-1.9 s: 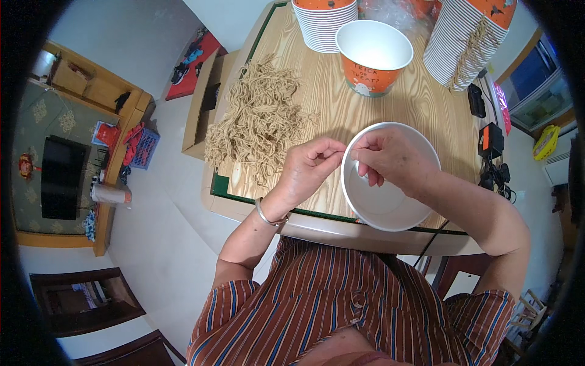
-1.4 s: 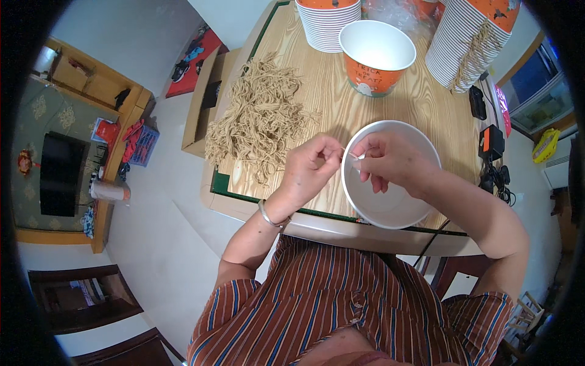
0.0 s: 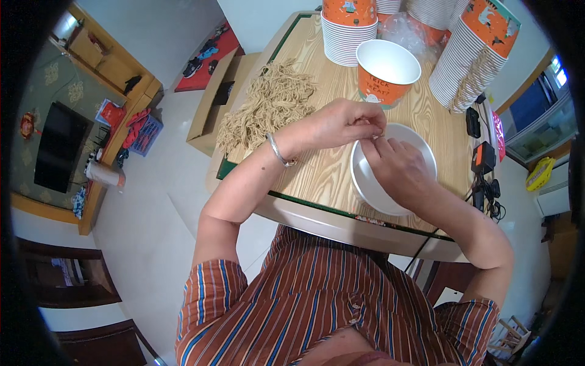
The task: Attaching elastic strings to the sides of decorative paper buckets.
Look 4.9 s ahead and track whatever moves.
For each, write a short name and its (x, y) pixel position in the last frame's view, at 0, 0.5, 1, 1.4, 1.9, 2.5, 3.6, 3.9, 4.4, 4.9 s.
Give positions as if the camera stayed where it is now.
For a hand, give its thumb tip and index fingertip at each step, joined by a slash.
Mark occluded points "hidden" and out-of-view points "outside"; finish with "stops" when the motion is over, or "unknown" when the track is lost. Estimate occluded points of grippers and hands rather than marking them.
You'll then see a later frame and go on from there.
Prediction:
orange Halloween paper bucket: (394, 171) (401, 159) (406, 164) (404, 165) (406, 165) stops
tan elastic string: (375, 138) (434, 161) (390, 178) (386, 177) (385, 174) (443, 163) (370, 160) stops
left hand: (377, 129)/(379, 127) (379, 137)/(381, 133) (371, 170)/(379, 161) (375, 172)/(377, 164) (372, 172)/(372, 165) (375, 170)/(382, 165) (364, 167)/(363, 162) (367, 167)/(367, 162) (368, 166)/(368, 163) (363, 162)/(362, 161)
right hand: (375, 162)/(373, 149) (383, 163)/(385, 153) (377, 151)/(382, 159) (376, 153)/(383, 160) (378, 154)/(382, 159) (374, 150)/(381, 157) (371, 157)/(372, 155) (376, 155)/(374, 153) (375, 158)/(377, 156) (378, 162)/(378, 160)

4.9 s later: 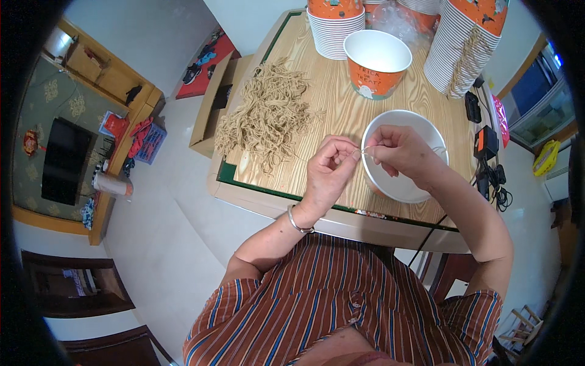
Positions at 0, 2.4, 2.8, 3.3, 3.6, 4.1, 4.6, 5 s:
tan elastic string: (366, 152) (366, 149) (368, 148) (432, 150) (431, 148) (431, 150) (432, 153) (388, 167)

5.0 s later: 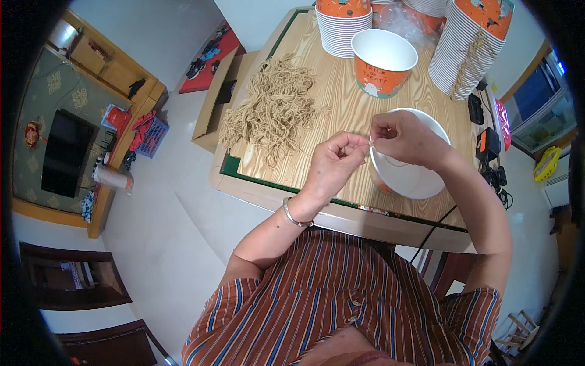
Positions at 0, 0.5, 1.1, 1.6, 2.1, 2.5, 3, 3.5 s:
tan elastic string: (393, 162) (394, 160) (391, 158) (386, 155) (393, 158) (386, 155) (394, 161) (375, 149)
right hand: (378, 144)/(381, 141) (378, 145)/(381, 147) (382, 150)/(387, 151) (378, 147)/(384, 151) (380, 144)/(380, 144) (378, 156)/(377, 152) (372, 144)/(378, 153) (376, 158)/(374, 150)

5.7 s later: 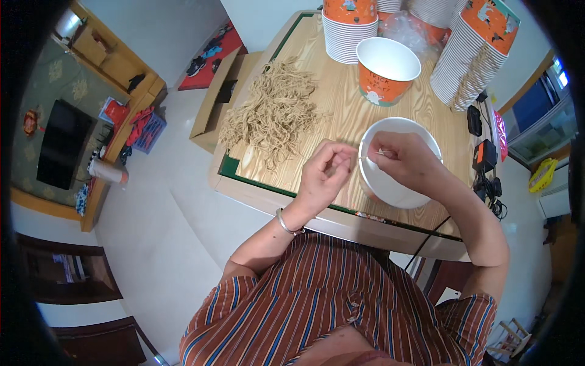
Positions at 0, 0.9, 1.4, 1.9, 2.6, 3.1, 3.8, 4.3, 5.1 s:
tan elastic string: (370, 156) (370, 151) (363, 156) (361, 157) (364, 156) (402, 137) (427, 188) (430, 188) (432, 172)
left hand: (350, 163)/(352, 155) (362, 160)/(360, 158) (352, 167)/(351, 163) (339, 154)/(342, 140) (351, 168)/(351, 159) (354, 158)/(351, 157) (357, 144)/(353, 151) (360, 147)/(358, 145) (361, 131)/(356, 135)
right hand: (373, 157)/(376, 155) (368, 156)/(373, 153) (374, 157)/(380, 153) (375, 154)/(385, 151) (375, 153)/(384, 151) (406, 137)/(414, 135) (407, 129)/(407, 136) (418, 134)/(415, 136) (435, 154)/(444, 162)

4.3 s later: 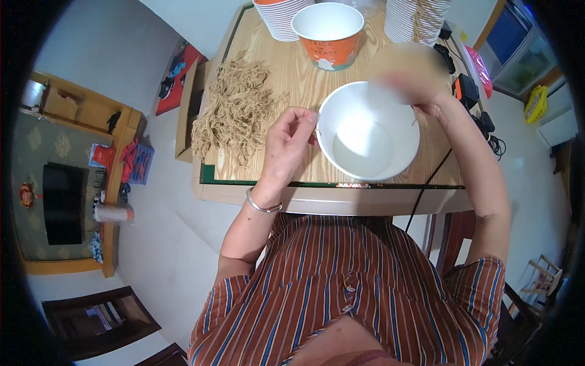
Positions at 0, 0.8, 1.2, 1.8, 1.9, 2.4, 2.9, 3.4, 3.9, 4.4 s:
orange Halloween paper bucket: (367, 132) (359, 120) (366, 109) (381, 76) (380, 70) (391, 44) (419, 26) hidden hidden hidden
tan elastic string: (407, 139) (402, 121) (395, 115) hidden hidden hidden hidden hidden hidden hidden
left hand: (314, 117)/(313, 116) (312, 100)/(309, 107) (313, 87)/(312, 89) (314, 85)/(312, 80) (312, 83)/(310, 76) (326, 70)/(324, 50) (358, 22)/(356, 16) unknown
right hand: (380, 86)/(378, 89) (398, 101)/(411, 106) (390, 99)/(410, 104) (415, 130)/(428, 122) (416, 131)/(427, 123) (432, 109)/(443, 108) (456, 77)/(468, 80) unknown

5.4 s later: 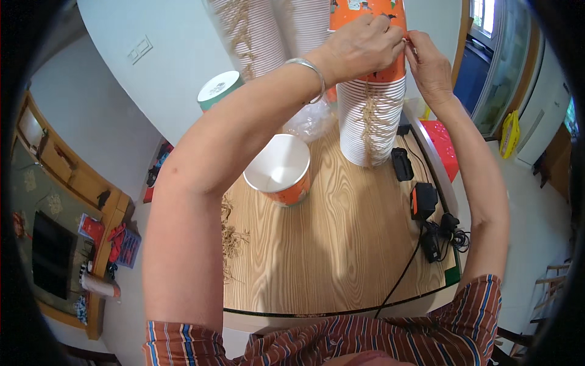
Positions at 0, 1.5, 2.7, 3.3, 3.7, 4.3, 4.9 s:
orange Halloween paper bucket: (367, 20) (367, 39) (366, 41) (366, 39) (360, 45) stops
orange Halloween paper bucket: (280, 170) (280, 170) (280, 170) (280, 170) (280, 170) (271, 178) (280, 200)
left hand: (386, 49)/(387, 43) (334, 70)/(339, 65) (334, 77)/(339, 73) (330, 81)/(336, 72) (278, 109)/(284, 98) (209, 204)/(212, 197) (192, 253)/(195, 247)
right hand: (405, 44)/(409, 37) (410, 79)/(406, 71) (411, 82)/(409, 73) (414, 62)/(409, 56) (420, 85)/(414, 76) (293, 197)/(278, 185) (297, 208)/(291, 202)

